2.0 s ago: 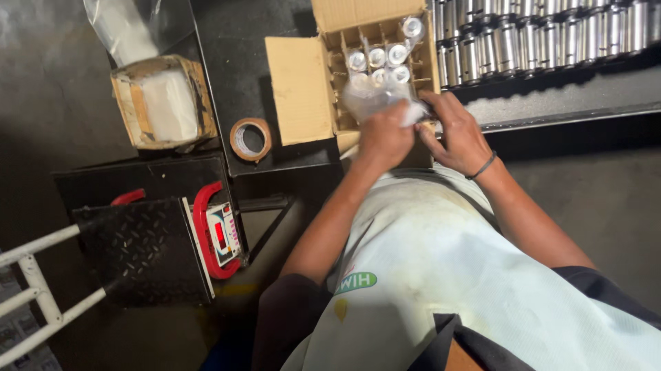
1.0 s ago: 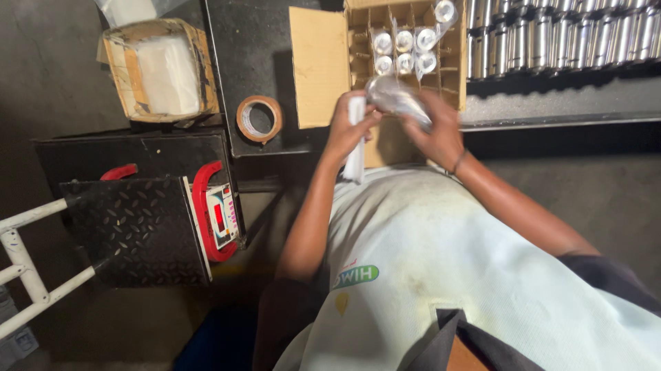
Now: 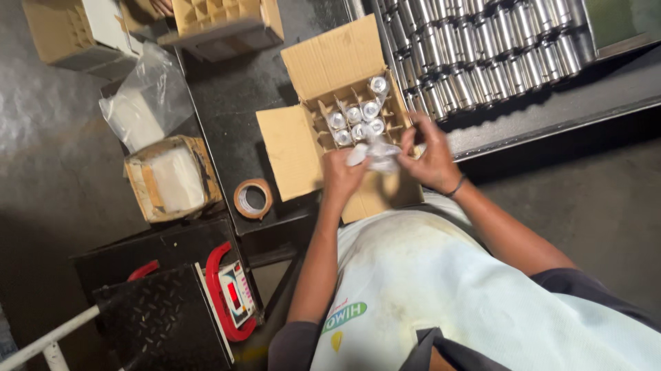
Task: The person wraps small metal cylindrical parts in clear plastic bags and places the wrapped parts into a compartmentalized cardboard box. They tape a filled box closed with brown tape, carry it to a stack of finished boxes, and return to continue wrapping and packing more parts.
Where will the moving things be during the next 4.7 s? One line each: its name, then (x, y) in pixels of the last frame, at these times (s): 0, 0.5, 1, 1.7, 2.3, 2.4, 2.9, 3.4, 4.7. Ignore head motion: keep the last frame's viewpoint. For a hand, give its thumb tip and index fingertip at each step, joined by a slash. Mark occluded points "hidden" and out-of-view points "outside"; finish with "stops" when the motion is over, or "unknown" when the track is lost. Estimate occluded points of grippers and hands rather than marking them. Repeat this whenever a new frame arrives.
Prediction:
folded bundle of plastic bags: (357, 156) (354, 157) (333, 192) (329, 200) (328, 188) (333, 178) (349, 156) (345, 155) (308, 201)
metal cylinder: hidden (415, 141) (369, 165) hidden hidden hidden hidden hidden hidden
clear plastic bag: (381, 155) (375, 143) (354, 164) hidden hidden hidden hidden hidden hidden
metal cylinder: hidden hidden hidden hidden hidden hidden hidden (430, 99) (342, 176)
clear plastic bag: hidden hidden hidden hidden hidden hidden (375, 168) (363, 151) (333, 178)
left hand: (371, 159)/(364, 161) (365, 149)/(362, 154) (323, 160)/(330, 170) (317, 170)/(320, 176) (323, 166)/(321, 156) (325, 165)/(324, 152) (364, 161)/(358, 161) (357, 150)/(353, 156) (296, 175)/(304, 185)
right hand: (402, 152)/(407, 114) (430, 128)/(415, 140) (369, 167)/(366, 151) (345, 146)/(347, 142) (327, 161)/(337, 150) (342, 160)/(345, 150) (382, 160)/(380, 132) (425, 115)/(446, 102) (345, 184)/(336, 170)

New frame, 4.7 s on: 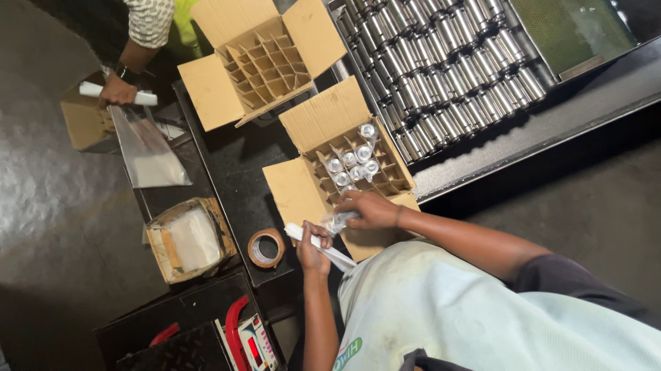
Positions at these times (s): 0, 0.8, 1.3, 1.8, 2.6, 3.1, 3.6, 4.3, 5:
folded bundle of plastic bags: (318, 245) (346, 218) (335, 200) (349, 198) (355, 233) (357, 203) (345, 200) (342, 219) (340, 238)
metal cylinder: hidden hidden (419, 144) (395, 189) hidden hidden hidden hidden hidden
metal cylinder: hidden hidden hidden hidden hidden hidden (409, 98) (396, 180) (365, 181)
clear plastic bag: hidden hidden hidden hidden hidden (373, 197) (360, 192) (380, 171) (364, 189)
left hand: (304, 222)/(313, 231) (344, 196)/(344, 187) (347, 198)/(342, 199) (359, 192)/(359, 193) (356, 213)/(358, 206) (374, 196)/(372, 194) (354, 194)/(350, 202) (333, 192)/(342, 195) (338, 214)/(337, 210)
right hand: (350, 224)/(341, 212) (364, 174)/(366, 177) (407, 162)/(416, 141) (411, 188)/(400, 185) (384, 215)/(379, 194) (383, 205)/(377, 184) (400, 107)/(421, 106) (386, 188)/(387, 169) (363, 201)/(357, 190)

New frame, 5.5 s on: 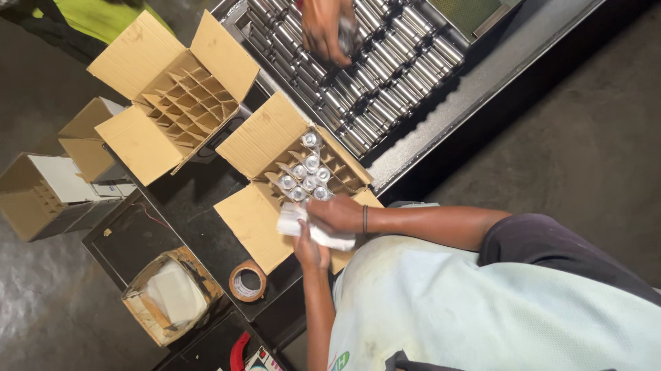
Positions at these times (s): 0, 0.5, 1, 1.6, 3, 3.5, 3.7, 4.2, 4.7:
folded bundle of plastic bags: (313, 228) (311, 210) (308, 212) (303, 233) hidden hidden hidden hidden hidden
metal cylinder: hidden hidden (377, 113) (328, 208) hidden hidden hidden hidden hidden
clear plastic bag: hidden (333, 204) (327, 185) (314, 209) hidden hidden hidden hidden hidden
metal cylinder: hidden hidden hidden hidden hidden hidden (347, 81) (328, 176) (359, 169)
clear plastic bag: hidden hidden hidden hidden (306, 224) (302, 215) (316, 202) (328, 188) (357, 177)
left hand: (300, 220)/(300, 207) (324, 207)/(322, 205) (316, 205)/(313, 207) (294, 213)/(302, 212) (293, 222)/(294, 230) (291, 225)/(290, 239) (306, 208)/(307, 214) (319, 181)/(325, 177) (309, 198)/(321, 202)
right hand: (309, 217)/(309, 206) (336, 201)/(322, 179) (373, 127)/(391, 126) (320, 206)/(314, 202) (316, 199)/(315, 188) (341, 113)/(352, 82) (336, 93)/(357, 88) (330, 178)/(323, 169) (356, 182)/(353, 169)

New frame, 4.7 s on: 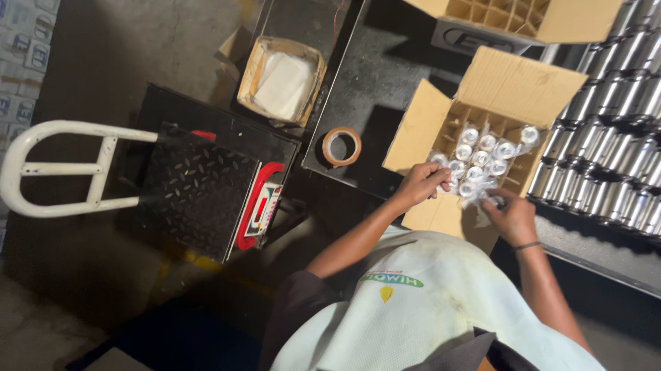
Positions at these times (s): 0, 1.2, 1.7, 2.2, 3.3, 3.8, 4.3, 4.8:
folded bundle of plastic bags: (283, 85) (283, 85) (288, 83) (293, 82) (473, 236) (478, 193) (504, 219) (509, 227)
left hand: (451, 170)/(449, 182) (294, 92)/(293, 85) (290, 96)/(291, 96) (298, 89)/(294, 84) (444, 233)/(458, 203) (464, 170)/(473, 153) (537, 213)/(537, 214) (559, 233)/(554, 244)
right hand: (479, 204)/(488, 194) (500, 202)/(512, 208) (504, 208)/(515, 216) (506, 204)/(516, 213) (495, 252)/(489, 222) (487, 225)/(488, 213) (476, 192)/(484, 178) (496, 194)/(494, 189)

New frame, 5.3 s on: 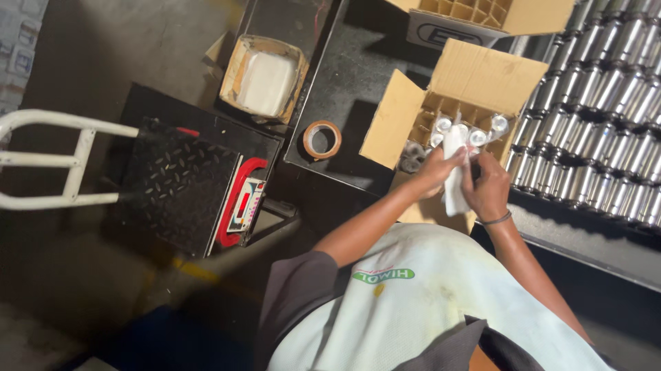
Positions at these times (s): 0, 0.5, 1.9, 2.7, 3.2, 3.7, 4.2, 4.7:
folded bundle of plastic bags: (455, 170) (456, 157) (391, 186) (380, 184) (427, 180) (422, 156) (447, 187) (378, 182)
metal cylinder: hidden hidden (431, 172) (426, 137) stops
clear plastic bag: hidden (453, 180) (424, 166) (426, 137) stops
metal cylinder: hidden hidden hidden hidden hidden (544, 142) (467, 168) (431, 129)
clear plastic bag: hidden hidden hidden hidden (457, 179) (463, 159) (458, 163) (420, 127)
left hand: (468, 151)/(473, 147) (464, 166)/(462, 158) (397, 152)/(402, 162) (395, 168)/(395, 158) (448, 178)/(427, 162) (439, 158)/(427, 153) (446, 191)/(456, 178) (381, 151)/(384, 160)
right hand: (469, 161)/(476, 164) (476, 187)/(493, 179) (434, 167)/(423, 164) (426, 145)/(435, 148) (447, 189)/(454, 167) (551, 137)/(555, 143) (471, 181)/(477, 166) (421, 134)/(429, 118)

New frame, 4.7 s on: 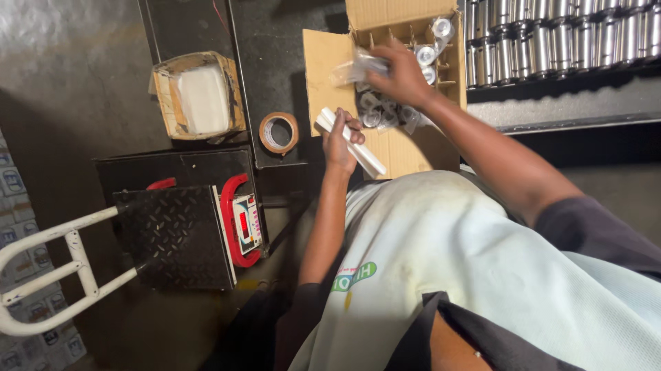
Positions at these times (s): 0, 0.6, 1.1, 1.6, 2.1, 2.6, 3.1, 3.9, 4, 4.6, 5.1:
folded bundle of plastic bags: (351, 142) (358, 131) (402, 125) (383, 102) (394, 94) (370, 124) (361, 140) (379, 96) (373, 99) (382, 108) (393, 99)
clear plastic bag: (359, 68) (370, 53) stops
metal cylinder: hidden hidden hidden hidden (488, 69) (418, 119) hidden hidden hidden hidden hidden
clear plastic bag: hidden hidden (416, 91) (423, 102) (425, 93) (404, 113) hidden hidden hidden hidden hidden
clear plastic bag: hidden hidden hidden hidden hidden hidden hidden (400, 89) (402, 91) (411, 92) (417, 89)
left hand: (339, 110)/(347, 117) (350, 112)/(360, 102) (402, 98)/(404, 86) (401, 109)/(389, 113) (411, 91)/(401, 99) (368, 95)/(375, 100) (367, 121)/(370, 114) (392, 101)/(380, 108) (389, 100)/(376, 107) (400, 100)/(390, 110) (412, 98)/(410, 100)
right hand: (367, 73)/(369, 52) (369, 123)/(366, 96) (436, 94)/(434, 98) (450, 108)/(465, 71) (494, 73)/(487, 89) (419, 114)/(407, 112) (377, 71)/(385, 27) (478, 99)/(496, 80) (489, 118)/(501, 118) (499, 99)/(525, 80) (458, 117)/(457, 109)

